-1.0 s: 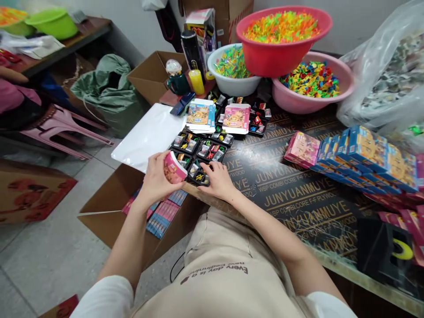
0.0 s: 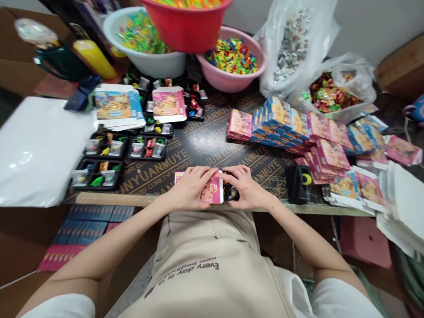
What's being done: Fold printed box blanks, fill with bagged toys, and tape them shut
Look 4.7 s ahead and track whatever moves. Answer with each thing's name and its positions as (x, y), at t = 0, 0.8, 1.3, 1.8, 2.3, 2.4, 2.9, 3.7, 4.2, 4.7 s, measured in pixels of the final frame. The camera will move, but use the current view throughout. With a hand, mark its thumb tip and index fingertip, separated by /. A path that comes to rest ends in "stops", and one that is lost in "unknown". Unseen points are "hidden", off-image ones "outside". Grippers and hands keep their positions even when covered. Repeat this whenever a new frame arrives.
pink printed toy box: (201, 187) (243, 188) (249, 188) (250, 189) (251, 191) (253, 193) (260, 184) (261, 181) (263, 181) (243, 120)
black tray of toys: (229, 188) (255, 180) (252, 179) hidden hidden hidden hidden hidden hidden hidden
left hand: (209, 202)/(218, 170) (250, 193)/(257, 176) (242, 177)/(239, 176) (247, 183)/(245, 183) (242, 188)/(244, 191) (243, 192)/(243, 194) (251, 187)/(268, 189) (257, 180)/(263, 179) (262, 183)/(270, 180) (243, 134)/(249, 134)
right hand: (229, 200)/(215, 176) (273, 169)/(255, 167) (269, 176)/(263, 172) (264, 182)/(262, 182) (261, 187)/(258, 186) (262, 193)/(259, 190) (308, 199)/(307, 199) (314, 207)/(308, 204) (269, 185)/(260, 185) (259, 187)/(257, 194)

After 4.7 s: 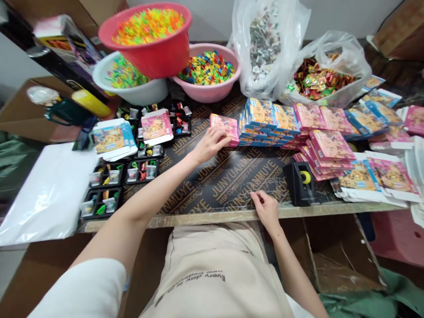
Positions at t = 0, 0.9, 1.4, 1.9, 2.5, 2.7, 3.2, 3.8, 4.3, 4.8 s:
pink printed toy box: (156, 126) (157, 123) (221, 188) (233, 186) (235, 188) (237, 186) (233, 186) (236, 185) (240, 186) (242, 186)
left hand: (226, 142)/(233, 140) (154, 108)/(148, 111) (223, 205)/(231, 179) (231, 195)/(232, 189) (227, 184)/(231, 186) (234, 184)/(235, 181) (230, 193)/(229, 189) (228, 185)/(251, 184) (236, 187)/(247, 181) (243, 186)/(246, 187)
right hand: (253, 193)/(253, 201) (251, 192)/(252, 197) (223, 182)/(234, 182) (239, 185)/(240, 183) (255, 184)/(250, 184) (252, 182)/(251, 180) (321, 200)/(318, 191) (318, 207)/(317, 211) (274, 199)/(268, 192) (260, 187)/(249, 197)

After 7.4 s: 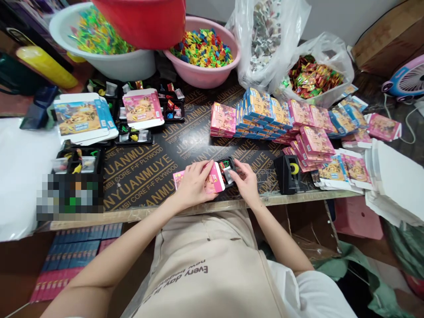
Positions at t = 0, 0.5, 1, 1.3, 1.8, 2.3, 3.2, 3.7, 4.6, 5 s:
pink printed toy box: (199, 180) (220, 178) (231, 186) (230, 189) (231, 188) (233, 190) (247, 183) (250, 180) (248, 175) (246, 175)
left hand: (214, 191)/(215, 161) (231, 196)/(231, 162) (222, 177)/(222, 175) (222, 178)/(222, 177) (227, 178)/(224, 177) (231, 186)/(229, 184) (236, 181)/(243, 180) (240, 182)/(246, 183) (239, 178)/(253, 173) (242, 173)/(249, 170)
right hand: (231, 170)/(232, 157) (240, 163)/(231, 160) (244, 169)/(243, 165) (244, 174)/(242, 172) (241, 174)/(241, 175) (241, 181)/(240, 179) (303, 187)/(301, 186) (303, 195)/(300, 199) (253, 182)/(243, 178) (254, 179)/(252, 186)

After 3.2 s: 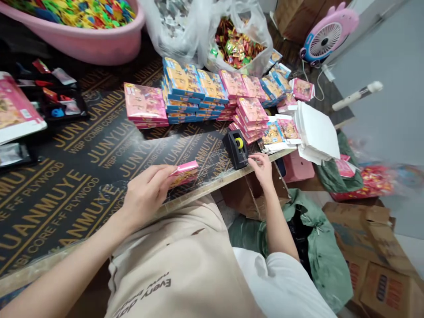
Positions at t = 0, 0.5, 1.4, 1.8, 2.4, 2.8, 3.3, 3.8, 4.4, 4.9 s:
pink printed toy box: (179, 175) (183, 170) (183, 166) (181, 166) (144, 96) stops
pink printed toy box: (13, 110) (13, 110) (13, 110) (13, 110) (13, 110) outside (137, 157) (162, 183) (177, 171) (172, 174)
left hand: (172, 176)/(179, 173) (178, 175)/(185, 174) (176, 171)/(189, 162) (177, 165)/(185, 159) (109, 110)/(118, 94) outside (106, 163)/(105, 143) (161, 204)/(166, 161) (139, 168)/(157, 167) (148, 176)/(149, 176)
right hand: (249, 158)/(249, 158) (251, 165)/(250, 170) (191, 171)/(181, 170) (199, 166)/(201, 174) (199, 167)/(201, 172) (198, 167)/(201, 172) (171, 169)/(173, 152) (152, 191)/(160, 162) (174, 172)/(178, 166) (186, 161)/(179, 166)

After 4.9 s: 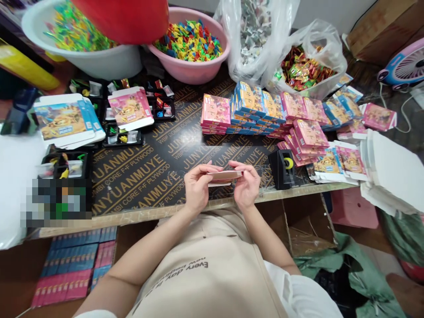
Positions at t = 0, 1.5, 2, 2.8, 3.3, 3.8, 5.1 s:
pink printed toy box: (223, 177) (232, 177) (232, 176) (206, 176) (207, 168) (200, 172) (204, 184)
black tray of toys: (61, 201) (61, 201) (61, 201) (61, 201) (49, 206) (52, 204) (231, 183)
left hand: (213, 174)/(215, 175) (220, 177)/(235, 176) (225, 177)/(234, 172) (213, 184)/(221, 178) (217, 170)/(222, 160) (211, 171)/(210, 160) (214, 198)/(216, 163)
right hand: (243, 169)/(236, 172) (294, 190)/(293, 193) (251, 190)/(243, 183) (231, 167)/(226, 168) (62, 218)/(42, 196) (69, 215)/(36, 190) (234, 198)/(222, 174)

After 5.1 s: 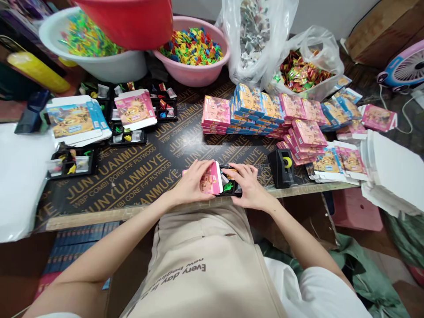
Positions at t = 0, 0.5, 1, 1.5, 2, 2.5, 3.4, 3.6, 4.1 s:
pink printed toy box: (204, 180) (203, 179) (221, 181) (223, 181) (223, 183) (221, 185) (230, 179) (230, 178) (234, 179)
black tray of toys: (230, 181) (231, 173) (229, 171) (224, 171) hidden hidden hidden hidden hidden
left hand: (214, 195)/(215, 161) (216, 189)/(220, 160) (224, 187)/(232, 165) (215, 173)/(215, 170) (217, 180)/(218, 180) (212, 183)/(215, 186) (228, 182)/(239, 181) (228, 181)/(239, 180) (230, 181)/(239, 177)
right hand: (233, 195)/(221, 171) (236, 170)/(237, 158) (244, 158)/(231, 157) (238, 164)/(235, 159) (234, 174)/(232, 173) (233, 178)/(233, 177) (297, 184)/(296, 187) (292, 189)/(291, 192) (243, 190)/(235, 183)

